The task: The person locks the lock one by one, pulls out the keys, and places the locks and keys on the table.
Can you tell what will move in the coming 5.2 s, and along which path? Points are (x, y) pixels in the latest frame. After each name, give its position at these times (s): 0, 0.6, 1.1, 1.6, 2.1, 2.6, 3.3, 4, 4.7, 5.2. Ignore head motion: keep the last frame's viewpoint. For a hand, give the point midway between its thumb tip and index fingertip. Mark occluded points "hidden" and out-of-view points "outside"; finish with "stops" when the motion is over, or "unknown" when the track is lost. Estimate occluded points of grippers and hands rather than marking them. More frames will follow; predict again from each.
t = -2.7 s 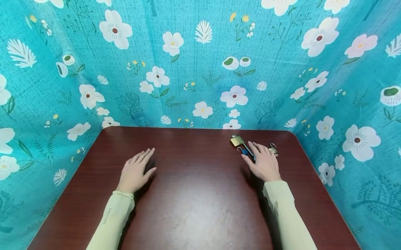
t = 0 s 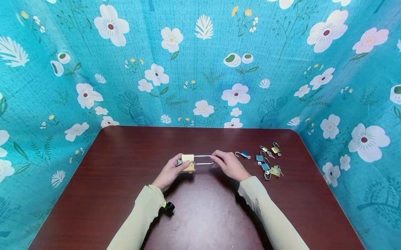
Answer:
large brass padlock with long shackle: (190, 162) (191, 164) (190, 164) (191, 163) (193, 163) (196, 164) (200, 164) (208, 162) (205, 162) (199, 164)
large silver key: (179, 162) hidden hidden hidden hidden hidden hidden (168, 161) (164, 165) (164, 165)
left hand: (194, 161) (194, 161) (195, 162) (196, 161) (198, 161) (200, 160) (195, 166) (173, 161) (176, 160) (198, 164)
right hand: (214, 160) (214, 161) (212, 162) (209, 161) (207, 162) (211, 165) (219, 165) (226, 163) (224, 163) (216, 165)

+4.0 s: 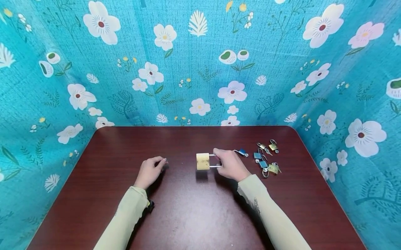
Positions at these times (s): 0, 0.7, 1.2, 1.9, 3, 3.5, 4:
large brass padlock with long shackle: (205, 162) (202, 161) (196, 163) (188, 163) (187, 161) (185, 159) (185, 159)
left hand: (170, 162) (173, 160) (195, 163) (187, 165) (185, 162) (183, 162) (181, 163)
right hand: (224, 162) (221, 162) (213, 164) (201, 163) (201, 162) (220, 152) (245, 153)

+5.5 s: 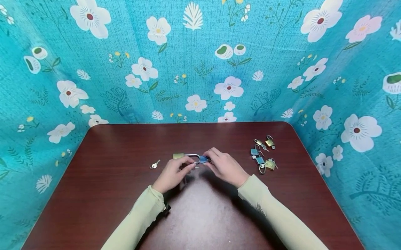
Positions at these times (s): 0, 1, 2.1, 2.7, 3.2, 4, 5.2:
small dark blue padlock: (203, 160) (200, 164) (197, 166) (198, 165) (199, 163) (198, 165) (195, 164)
right hand: (208, 161) (204, 164) (201, 166) (201, 166) (204, 164) (214, 161) (219, 158)

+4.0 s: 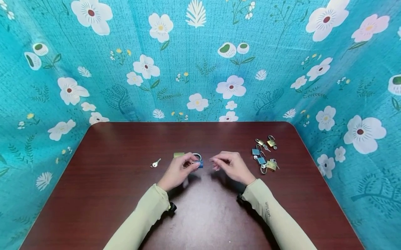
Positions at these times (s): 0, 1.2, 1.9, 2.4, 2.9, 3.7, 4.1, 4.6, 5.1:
small dark blue padlock: (200, 165) (197, 164) (201, 162) (208, 156) stops
tiny silver key: (212, 160) (217, 157) hidden hidden hidden (220, 158) stops
silvery light blue padlock: (256, 151) (256, 151) (256, 151) (256, 151) (256, 151) (256, 151) (251, 149) (245, 146) (240, 143)
left hand: (202, 165) (199, 165) (203, 161) (204, 161) (189, 163) stops
right hand: (215, 161) (220, 158) (202, 163) (211, 157) (212, 159) (227, 150) (255, 150) (256, 152) (243, 144)

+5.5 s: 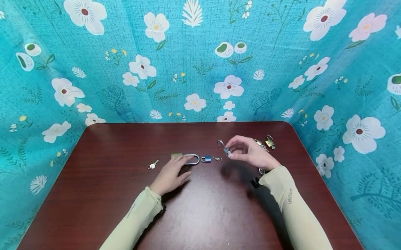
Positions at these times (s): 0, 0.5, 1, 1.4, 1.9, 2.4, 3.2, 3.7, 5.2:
silvery light blue padlock: (226, 150) (213, 165) (211, 164) (209, 164) (207, 165) (203, 164) (203, 165) stops
small silver key: (230, 155) (225, 159) (219, 163) (217, 163) (215, 164) (210, 164) (212, 163) (214, 163) (219, 170)
left hand: (196, 164) (208, 169) (205, 168) (206, 169) (209, 170) (207, 168) (206, 169) (205, 169) (205, 172)
right hand: (231, 153) (216, 165) (212, 165) (210, 165) (208, 166) (211, 160) (212, 169) (218, 166) (222, 165)

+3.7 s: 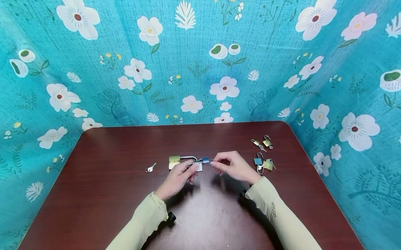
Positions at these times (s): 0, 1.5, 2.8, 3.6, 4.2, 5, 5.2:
silvery light blue padlock: (197, 167) (198, 169) (206, 165) (207, 171) stops
small silver key: (211, 164) (216, 172) stops
left hand: (202, 170) (202, 174) (203, 166) (205, 176) (205, 180) (185, 165) (180, 165)
right hand: (215, 167) (219, 166) (209, 166) (211, 172) (211, 174) (244, 155) (260, 156)

